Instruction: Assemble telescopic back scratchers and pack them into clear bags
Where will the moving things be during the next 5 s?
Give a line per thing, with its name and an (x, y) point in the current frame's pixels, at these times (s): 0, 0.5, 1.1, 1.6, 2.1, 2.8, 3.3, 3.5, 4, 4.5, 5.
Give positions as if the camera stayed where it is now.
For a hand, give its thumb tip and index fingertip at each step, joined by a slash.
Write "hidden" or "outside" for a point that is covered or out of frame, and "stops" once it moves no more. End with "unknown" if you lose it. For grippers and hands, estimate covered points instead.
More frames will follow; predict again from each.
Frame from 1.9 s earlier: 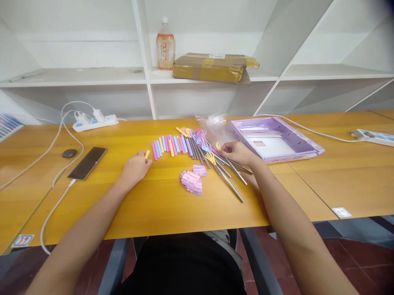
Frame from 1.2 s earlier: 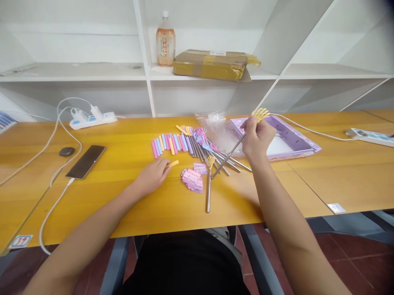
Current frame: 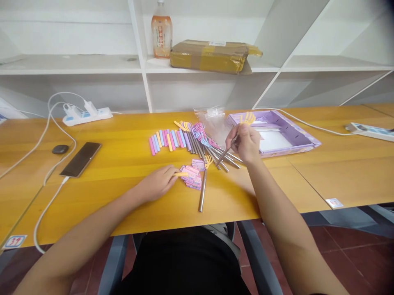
yellow-clawed telescopic back scratcher: (233, 143) (207, 148) (205, 149) (203, 149) (196, 156) (190, 159) (186, 156) (188, 165) (188, 180) (187, 178) (192, 177)
yellow handle grip: (179, 175) (178, 171) (176, 169) (175, 169) (177, 172) (177, 172) (174, 167) (175, 171) (171, 187) (162, 181) (133, 182)
left hand: (177, 177)/(179, 177) (176, 173)/(179, 173) (174, 171)/(174, 173) (174, 171)/(174, 174) (177, 175)/(178, 177) (177, 174)/(177, 177) (176, 168)/(177, 169) (178, 172)/(174, 178) (173, 189)/(169, 194) (161, 184)/(158, 182) (129, 184)/(125, 185)
right hand: (242, 122)/(232, 137) (229, 126)/(214, 140) (224, 132)/(211, 143) (219, 136)/(207, 145) (200, 149)/(195, 159) (190, 158)/(184, 167) (196, 153)/(197, 146) (202, 163)/(195, 159) (202, 180)/(191, 179) (212, 178)/(205, 179) (260, 173)/(251, 173)

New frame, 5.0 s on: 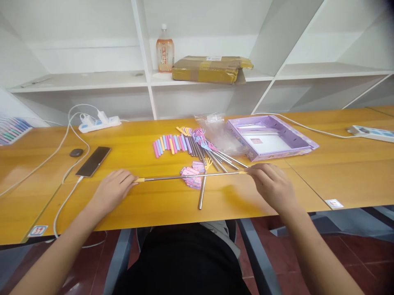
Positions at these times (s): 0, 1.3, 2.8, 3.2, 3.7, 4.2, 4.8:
yellow-clawed telescopic back scratcher: (192, 176) (195, 183) (190, 188) (195, 179) (196, 181) (196, 183) (189, 198)
yellow handle grip: (139, 180) (138, 185) (169, 192) (117, 182) (128, 185) (140, 187) (177, 198)
left hand: (136, 182)/(133, 183) (135, 188)/(137, 184) (168, 194)/(166, 194) (115, 185)/(119, 183) (127, 186)/(128, 184) (137, 190)/(140, 186) (178, 202)/(179, 200)
right hand: (255, 173)/(247, 173) (253, 181)/(251, 179) (210, 184)/(207, 186) (272, 174)/(271, 176) (262, 178)/(263, 177) (254, 178)/(253, 178) (202, 197)/(197, 199)

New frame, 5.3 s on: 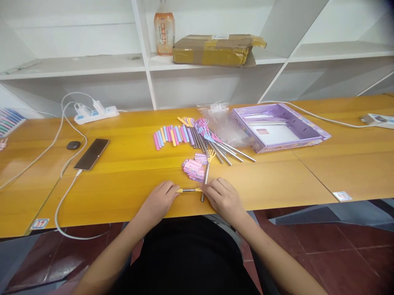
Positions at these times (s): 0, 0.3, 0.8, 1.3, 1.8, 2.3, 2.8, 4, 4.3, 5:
yellow-clawed telescopic back scratcher: (191, 190) (193, 188) (200, 182) (202, 181) (199, 184) (197, 198) (205, 189) (183, 174) (173, 168) (186, 179)
yellow handle grip: (178, 191) (175, 189) (124, 186) (128, 185) (135, 189) (184, 199) (184, 193) (169, 189) (164, 183) (175, 192)
clear plastic bag: hidden hidden hidden hidden hidden hidden hidden (222, 119) (235, 107) (161, 176)
left hand: (180, 194)/(179, 191) (174, 192)/(175, 188) (122, 188)/(127, 184) (128, 187)/(131, 183) (134, 191)/(138, 188) (180, 201)/(180, 199) (178, 197)/(182, 196) (170, 191)/(173, 185) (165, 187)/(173, 180) (180, 203)/(181, 206)
right hand: (205, 189)/(202, 190) (214, 185)/(208, 188) (274, 179)/(273, 180) (273, 178)/(272, 178) (264, 180)/(261, 180) (214, 196)/(208, 197) (217, 186)/(216, 185) (227, 130)/(234, 125) (242, 121)/(243, 123) (190, 185)/(185, 184)

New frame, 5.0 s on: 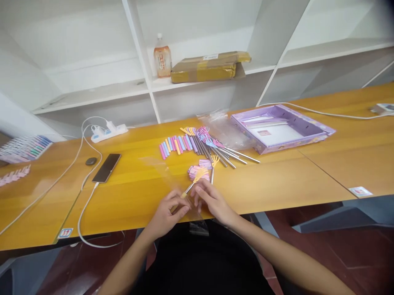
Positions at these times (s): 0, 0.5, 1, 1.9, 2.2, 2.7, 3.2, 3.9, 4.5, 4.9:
yellow-clawed telescopic back scratcher: (193, 184) (232, 170) (191, 200) (190, 202) (177, 195) (166, 190) (156, 187) (161, 182) (165, 182) (170, 182)
yellow handle grip: (183, 196) (209, 189) hidden hidden (197, 202) (191, 199) (175, 201) (176, 198) (180, 200) (182, 202)
clear plastic bag: (169, 182) (143, 174) (140, 178) (146, 179) (138, 178) (143, 182) (157, 184) (159, 179) (164, 179) (168, 178)
left hand: (189, 207)/(191, 210) (163, 187)/(166, 191) (158, 187)/(160, 190) (171, 193)/(173, 192) (160, 188)/(162, 190) (166, 192)/(167, 193) (187, 208)/(190, 210) (186, 205)/(186, 211) (188, 208)/(187, 219) (187, 210)/(193, 204)
right hand: (196, 187)/(192, 188) (225, 175)/(217, 175) (196, 204)/(191, 205) (193, 206)/(191, 208) (194, 209)/(195, 210) (199, 209)/(197, 203) (182, 219)/(194, 208) (192, 209)/(189, 208) (188, 203)/(187, 193) (189, 204)/(191, 209)

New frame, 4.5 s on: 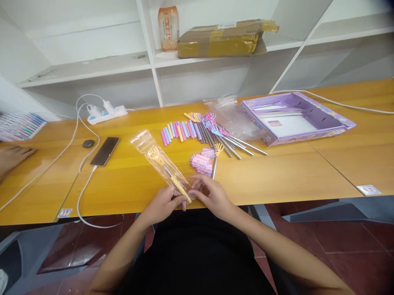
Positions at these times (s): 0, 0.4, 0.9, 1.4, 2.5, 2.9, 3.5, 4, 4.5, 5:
yellow-clawed telescopic back scratcher: (166, 169) (171, 170) (178, 210) stops
yellow handle grip: (180, 188) (183, 190) (186, 240) stops
clear plastic bag: (164, 166) (168, 166) (181, 219) stops
pink label card: hidden hidden (198, 161) (199, 159) (171, 164) (170, 164) (168, 169) stops
left hand: (188, 196)/(186, 207) (187, 198)/(193, 192) (176, 174)/(174, 177) (174, 171)/(178, 180) (178, 175)/(180, 172) (179, 177)/(182, 175) (165, 168)/(180, 172) (173, 173)/(181, 176) (175, 174)/(182, 172) (175, 174)/(183, 176)
right hand: (189, 191)/(188, 181) (190, 193)/(191, 197) (195, 245)/(200, 239) (202, 161)/(204, 160) (174, 161)/(177, 162) (172, 161)/(176, 162) (172, 168)/(177, 169) stops

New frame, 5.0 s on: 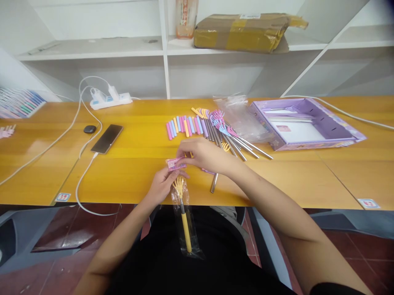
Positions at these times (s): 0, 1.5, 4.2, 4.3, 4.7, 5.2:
yellow-clawed telescopic back scratcher: (181, 203) (187, 196) (268, 119) (268, 121) (270, 118) (270, 118)
yellow handle grip: (187, 233) (190, 222) hidden hidden hidden hidden
clear plastic bag: (183, 211) (188, 201) (270, 121) (270, 122) (271, 119) (271, 119)
pink label card: (175, 164) (182, 164) (261, 105) stops
left hand: (179, 168)/(186, 172) (180, 170)/(180, 161) (181, 177)/(191, 171) (182, 177)/(191, 171) (182, 176)/(191, 176) (185, 176)/(190, 179)
right hand: (178, 160)/(181, 161) (179, 148)/(182, 152) (275, 126)/(275, 124) (276, 127)/(276, 126) (271, 125)/(267, 127) (252, 145)/(250, 145)

